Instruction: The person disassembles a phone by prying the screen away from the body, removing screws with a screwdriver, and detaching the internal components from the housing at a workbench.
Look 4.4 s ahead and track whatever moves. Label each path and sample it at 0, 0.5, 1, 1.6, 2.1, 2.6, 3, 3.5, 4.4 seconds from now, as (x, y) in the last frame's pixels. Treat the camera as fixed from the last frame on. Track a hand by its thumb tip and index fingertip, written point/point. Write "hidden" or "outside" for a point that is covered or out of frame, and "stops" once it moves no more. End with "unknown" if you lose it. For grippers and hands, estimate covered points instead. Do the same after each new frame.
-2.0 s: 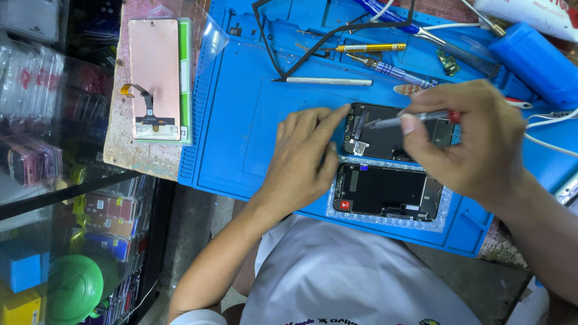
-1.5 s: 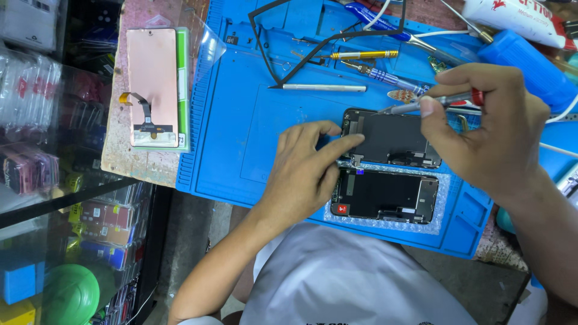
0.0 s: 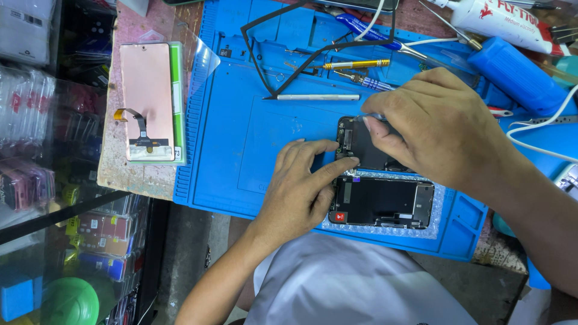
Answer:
silver screwdriver with red cap: (377, 116) (379, 115) (381, 114) (394, 110) (407, 109) (384, 114) (382, 114) (370, 117) (370, 118)
left hand: (325, 187)/(355, 159) (326, 189)/(355, 161) (325, 189)/(354, 161) (324, 190)/(355, 161) (335, 163)/(329, 138) (284, 147)/(285, 129) (282, 151)/(287, 125) (283, 150)/(287, 124) (283, 146)/(285, 124)
right hand: (367, 129)/(372, 115) (376, 124)/(368, 87) (373, 124)/(373, 105) (385, 124)/(389, 106) (408, 111)/(424, 83) (383, 121)/(396, 104) (378, 125)/(388, 107) (368, 129)/(373, 116) (374, 127)/(381, 115)

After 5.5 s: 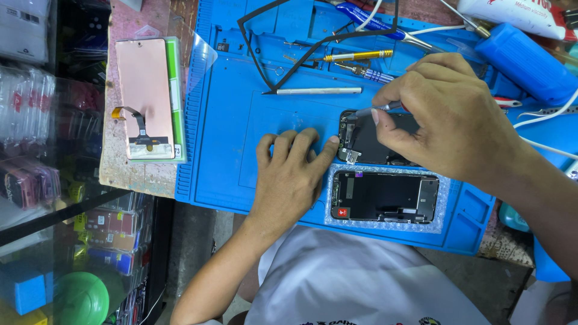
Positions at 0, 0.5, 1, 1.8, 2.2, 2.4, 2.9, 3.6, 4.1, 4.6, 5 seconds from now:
silver screwdriver with red cap: (376, 110) (367, 117) (365, 114) (362, 108) (368, 105) (372, 101) (374, 106) (378, 115) (382, 115) (386, 126) (377, 137)
left hand: (317, 163)/(334, 138) (319, 166)/(334, 139) (317, 162)/(334, 140) (319, 165)/(335, 140) (320, 166)/(335, 139) (318, 163)/(333, 138) (316, 161)/(335, 136) (329, 142)/(324, 125) (270, 135)/(270, 123) (309, 174)/(327, 153) (314, 175)/(335, 152)
right hand: (375, 121)/(385, 105) (371, 130)/(381, 122) (348, 125)/(352, 106) (359, 113)/(358, 92) (362, 117)/(357, 90) (361, 116)/(358, 90) (360, 114)/(360, 91) (367, 125)/(383, 90) (372, 129)/(388, 105) (371, 138)/(383, 130) (368, 149)/(382, 140)

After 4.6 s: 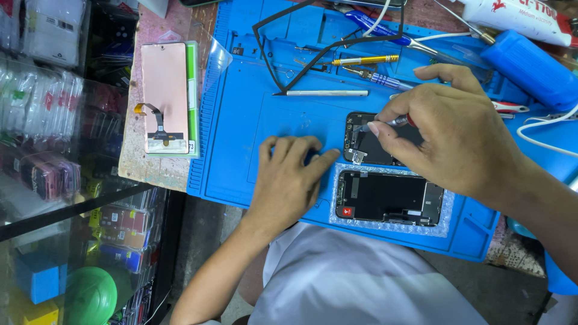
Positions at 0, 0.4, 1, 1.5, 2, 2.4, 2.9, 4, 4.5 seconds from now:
silver screwdriver with red cap: (390, 123) (382, 133) (382, 131) (379, 134) (369, 134) (367, 133) (364, 132) (386, 128) (405, 112)
left hand: (316, 172)/(334, 151) (321, 174)/(341, 150) (324, 172)/(343, 148) (324, 171)/(342, 148) (324, 170)/(341, 146) (322, 171)/(341, 145) (323, 169)/(340, 142) (318, 162)/(326, 132) (342, 153)/(338, 134)
right hand: (376, 134)/(387, 126) (372, 144)/(386, 136) (372, 143)/(379, 130) (370, 145)/(377, 130) (358, 147)/(369, 131) (361, 141)/(355, 117) (363, 139)/(356, 118) (387, 136)/(382, 114) (405, 117)/(414, 91)

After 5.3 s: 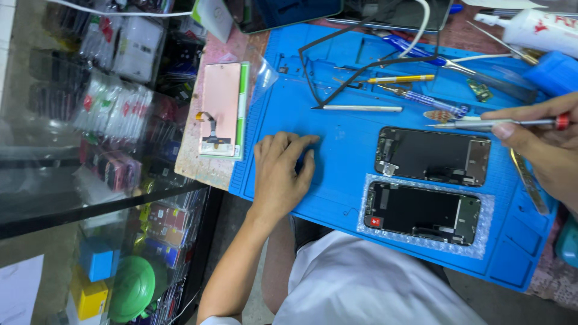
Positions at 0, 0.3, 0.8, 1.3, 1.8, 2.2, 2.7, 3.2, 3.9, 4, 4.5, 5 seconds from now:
silver screwdriver with red cap: (499, 125) (475, 117) (468, 112) (468, 112) (468, 112) (468, 112) (468, 112) (468, 112) (468, 112) (460, 114) (479, 126) (454, 106)
left hand: (314, 154)/(317, 140) (383, 166)/(362, 143) (357, 167)/(355, 146) (359, 168)/(364, 145) (354, 167)/(367, 143) (366, 140)/(374, 122) (380, 130)/(384, 126) (348, 157)/(361, 138) (345, 181)/(362, 155) (346, 182)/(363, 156) (344, 189)/(365, 158) (348, 190)/(363, 159)
right hand: (493, 125)/(488, 121) (481, 124)/(492, 110) (421, 154)/(411, 137) (408, 161)/(390, 147) (407, 158)/(392, 148) (409, 158)/(394, 148) (414, 158)/(397, 148) (471, 128)/(468, 110) (486, 130)/(491, 112) (487, 121)/(486, 102) (473, 130)/(479, 121) (438, 111)/(464, 86)

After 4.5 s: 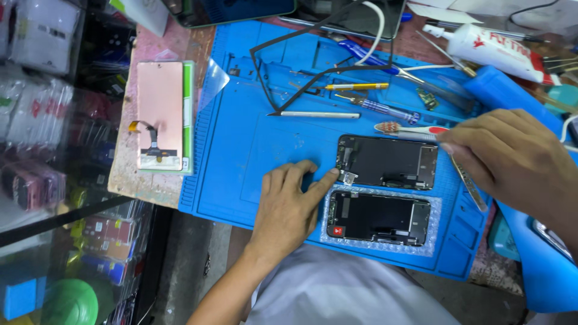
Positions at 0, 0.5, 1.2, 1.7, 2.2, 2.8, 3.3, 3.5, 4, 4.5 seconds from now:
silver screwdriver with red cap: (447, 140) (427, 121) (374, 159) (352, 165) (358, 164) (365, 162) (355, 160) stops
right hand: (443, 146)/(449, 137) (412, 127)/(440, 105) (360, 168)/(373, 152) (356, 178)/(364, 167) (351, 181)/(355, 167) (363, 171)/(378, 166) (358, 170)/(378, 166) (357, 171)/(378, 166) (358, 171)/(377, 166) (355, 173)/(374, 168)

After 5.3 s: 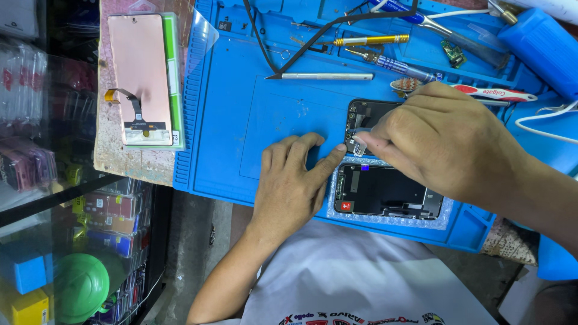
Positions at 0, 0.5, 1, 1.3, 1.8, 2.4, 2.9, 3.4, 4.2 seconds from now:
silver screwdriver with red cap: (363, 132) (363, 132) (364, 132) (364, 132) (384, 130) (379, 129) (373, 134) (380, 132) (391, 129)
right hand: (365, 146)/(391, 140) (371, 160)/(365, 138) (363, 154)/(362, 130) (365, 146)/(364, 122) (380, 140)/(387, 126) (380, 140)/(388, 132) (375, 147)/(387, 139) (361, 160)/(354, 132) (409, 128)/(410, 117)

